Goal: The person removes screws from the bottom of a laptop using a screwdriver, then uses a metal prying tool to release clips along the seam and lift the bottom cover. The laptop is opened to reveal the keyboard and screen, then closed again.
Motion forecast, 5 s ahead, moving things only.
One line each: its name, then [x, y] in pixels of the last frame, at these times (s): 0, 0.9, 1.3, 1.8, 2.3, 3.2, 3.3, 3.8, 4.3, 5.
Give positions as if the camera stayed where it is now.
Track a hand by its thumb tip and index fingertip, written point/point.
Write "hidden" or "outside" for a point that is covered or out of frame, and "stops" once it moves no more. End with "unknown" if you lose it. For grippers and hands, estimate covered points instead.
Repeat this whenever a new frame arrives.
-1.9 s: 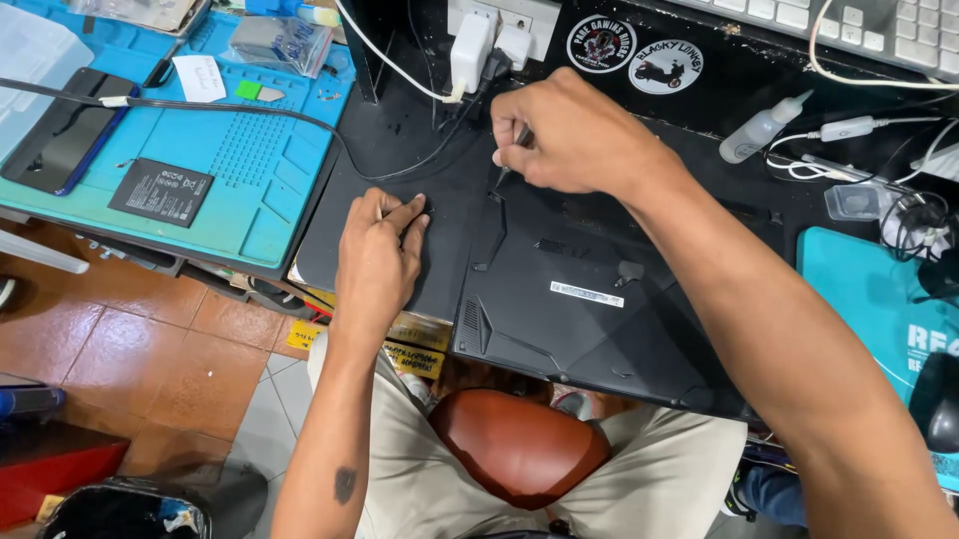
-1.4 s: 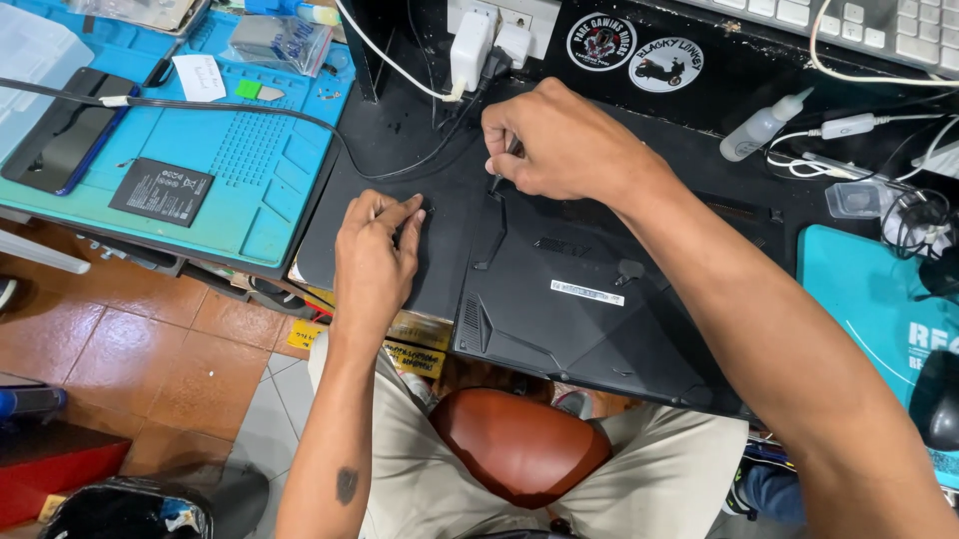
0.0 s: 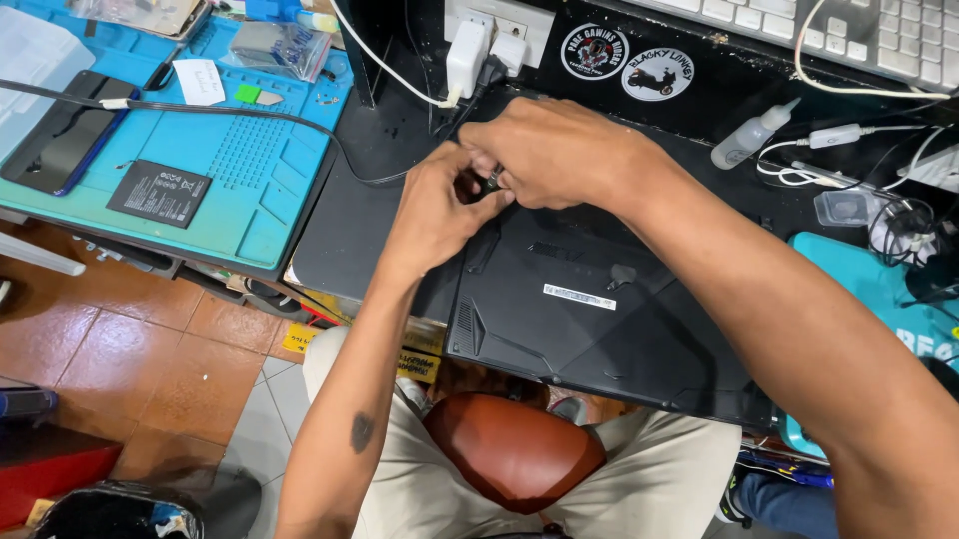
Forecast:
precision screwdriver with red cap: [496, 172] [487, 185] [489, 175] [494, 165] [560, 252] hidden hidden hidden hidden hidden
left hand: [506, 197]/[494, 181] [477, 219]/[468, 195] [464, 201]/[472, 187] [480, 194]/[476, 198] [413, 189]/[419, 201] [447, 343]/[467, 345] [445, 344]/[466, 344] [444, 351]/[459, 353] [451, 367]/[449, 365] [459, 356]/[452, 356]
right hand: [518, 176]/[509, 174] [494, 169]/[511, 164] [497, 185]/[496, 181] [506, 170]/[492, 174] [541, 268]/[557, 269] [465, 332]/[486, 348] [462, 333]/[483, 349] [453, 337]/[482, 356] [473, 329]/[484, 349] [476, 356]/[469, 345]

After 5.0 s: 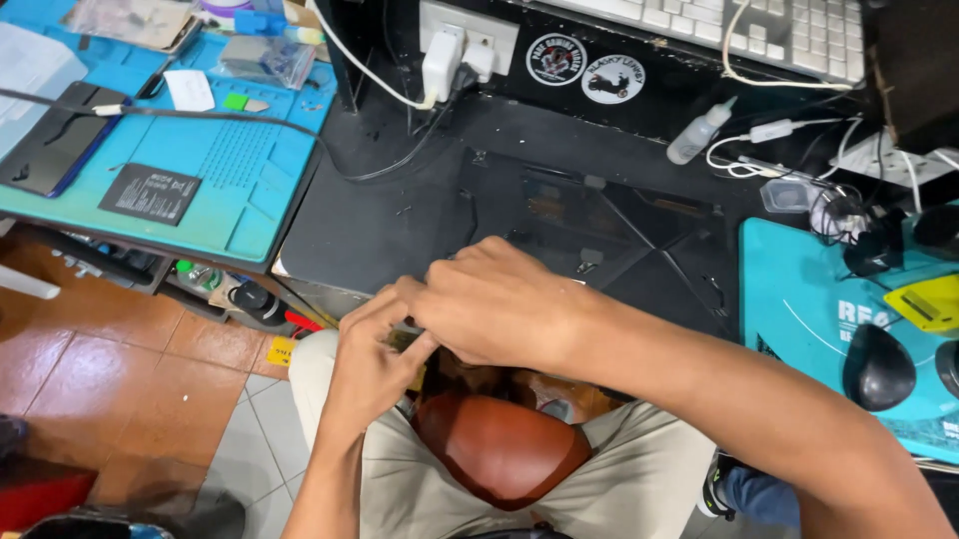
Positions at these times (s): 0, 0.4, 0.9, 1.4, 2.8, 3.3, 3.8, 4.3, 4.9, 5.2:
left hand: [440, 328]/[432, 328] [435, 323]/[426, 339] [465, 336]/[418, 321] [441, 334]/[432, 329] [434, 238]/[438, 235] [536, 346]/[550, 340] [550, 358]/[554, 357] [558, 348]/[528, 354] [557, 363]/[541, 358] [536, 365]/[531, 358]
right hand: [454, 321]/[448, 312] [450, 313]/[444, 305] [470, 319]/[410, 299] [457, 315]/[440, 310] [570, 337]/[572, 345] [566, 336]/[573, 346] [556, 342]/[584, 352] [573, 351]/[558, 347] [569, 349]/[581, 345] [555, 366]/[549, 335]

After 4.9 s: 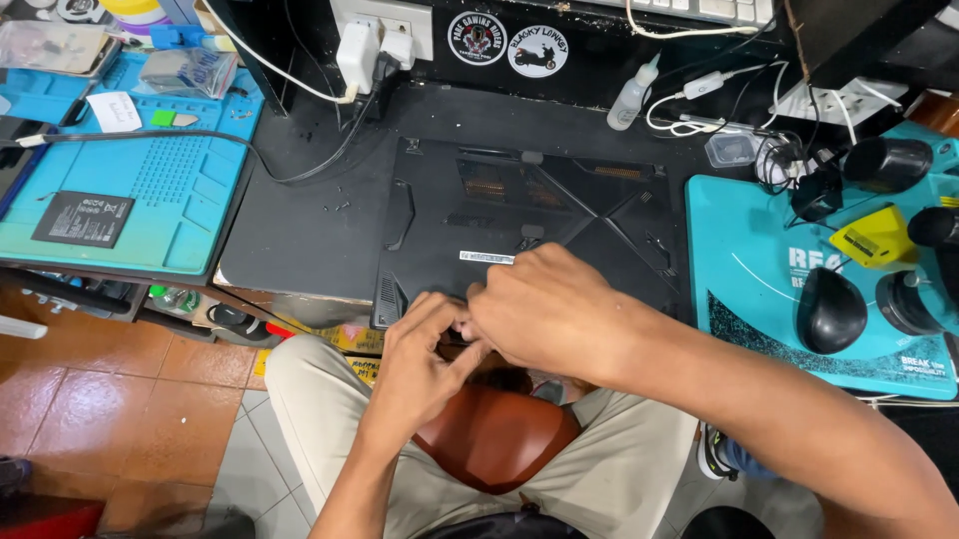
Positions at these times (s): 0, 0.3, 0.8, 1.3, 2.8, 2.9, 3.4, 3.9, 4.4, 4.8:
left hand: [490, 342]/[471, 339] [474, 347]/[467, 340] [479, 352]/[474, 346] [477, 351]/[475, 341] [479, 330]/[466, 336] [465, 320]/[455, 335] [336, 276]/[342, 289] [321, 223]/[321, 222] [423, 261]/[424, 264] [595, 364]/[598, 348]
right hand: [497, 326]/[510, 321] [480, 344]/[477, 315] [506, 341]/[480, 335] [491, 342]/[470, 333] [614, 333]/[621, 344] [618, 330]/[624, 346] [616, 333]/[626, 345] [613, 339]/[635, 346] [605, 331]/[639, 341] [604, 336]/[604, 335]

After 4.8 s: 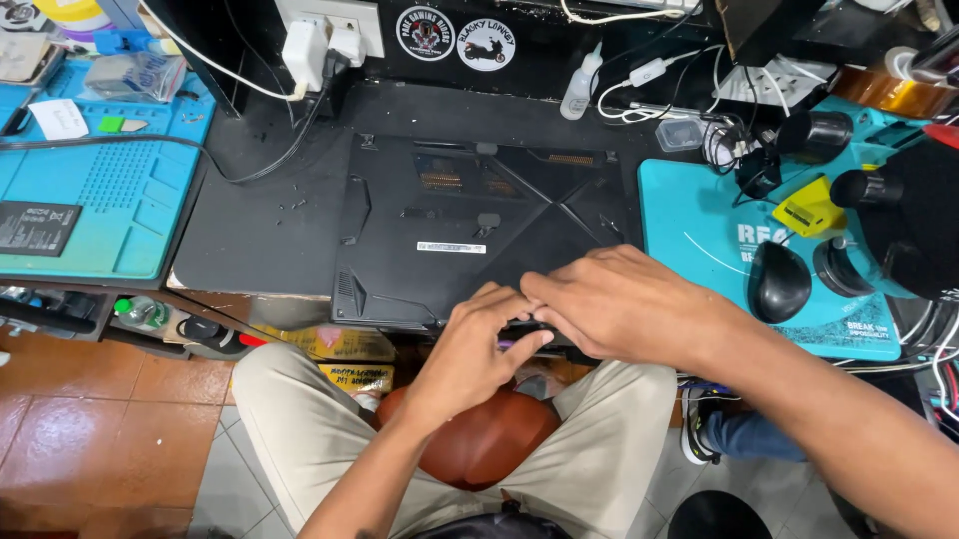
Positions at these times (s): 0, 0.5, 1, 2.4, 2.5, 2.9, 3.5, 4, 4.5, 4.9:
precision screwdriver with red cap: hidden [549, 314] [554, 318] [500, 217] [497, 216] [495, 214] [500, 173] [510, 124] [579, 119] [654, 172]
left hand: [545, 340]/[547, 324] [531, 337]/[534, 327] [539, 331]/[539, 325] [314, 250]/[322, 244] [285, 248]/[289, 241] [292, 247]/[289, 239] [290, 219]/[297, 209] [344, 157]/[355, 140] [367, 163]/[367, 147] [503, 317]/[501, 292]
right hand: [550, 311]/[551, 310] [556, 327]/[551, 313] [566, 333]/[559, 316] [505, 205]/[509, 222] [503, 207]/[507, 221] [498, 208]/[510, 221] [510, 185]/[507, 182] [501, 142]/[512, 122] [557, 134]/[561, 125] [639, 184]/[640, 172]

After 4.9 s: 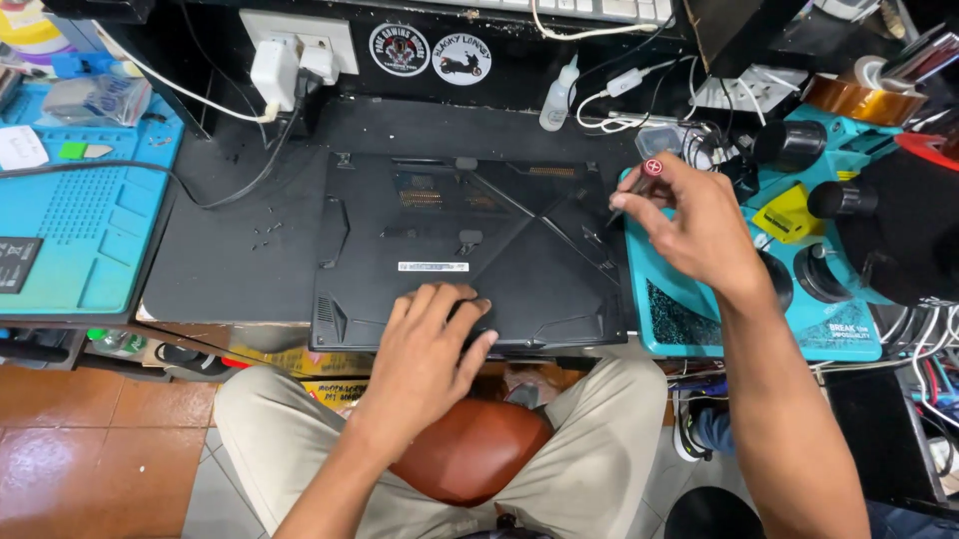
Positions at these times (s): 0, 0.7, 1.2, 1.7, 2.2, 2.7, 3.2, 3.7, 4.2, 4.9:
precision screwdriver with red cap: [634, 190] [663, 306] [595, 319] [338, 345] [155, 199] [164, 206] [155, 226] stops
left hand: [488, 339]/[485, 313] [497, 355]/[486, 314] [476, 370]/[465, 364] [335, 336]/[345, 347] [168, 199]/[159, 209] [166, 207]/[150, 203] [166, 209]/[139, 202] [434, 347]/[353, 253] [436, 355]/[347, 253] [397, 355]/[329, 269]
right hand: [620, 200]/[620, 188] [647, 315]/[701, 280] [585, 332]/[576, 307] [494, 379]/[495, 333] [622, 293]/[634, 271] [652, 217]/[658, 204] [636, 195]/[646, 179] [534, 169]/[524, 157] [489, 175]/[485, 156] [497, 344]/[491, 296]

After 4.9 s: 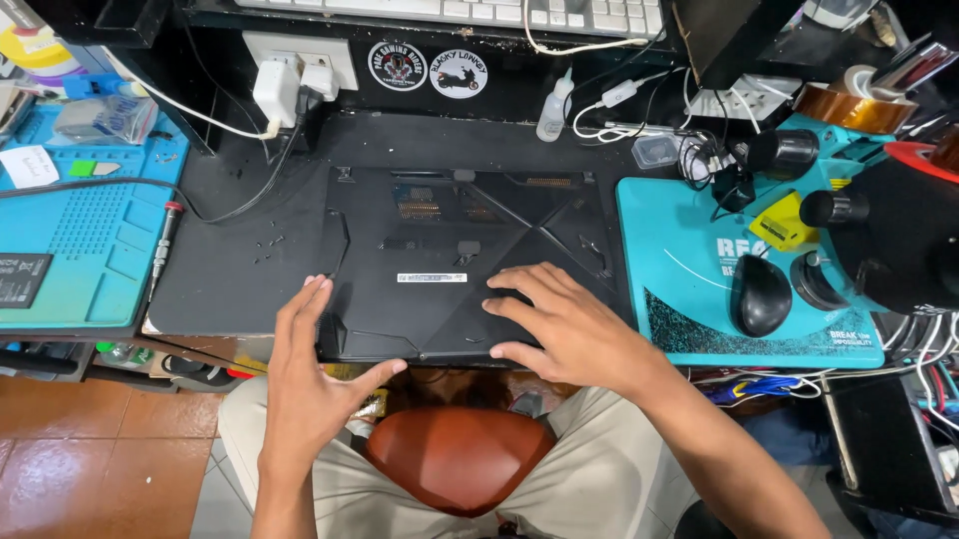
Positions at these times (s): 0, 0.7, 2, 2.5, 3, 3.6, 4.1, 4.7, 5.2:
left hand: [397, 366]/[329, 283] [358, 361]/[315, 320] [356, 359]/[318, 312] [355, 356]/[318, 309] [354, 357]/[318, 310] [354, 357]/[318, 310] [356, 356]/[319, 310] [356, 356]/[319, 310] [380, 381]/[359, 376]
right hand: [495, 354]/[489, 307] [493, 365]/[499, 330] [813, 37]/outside unknown

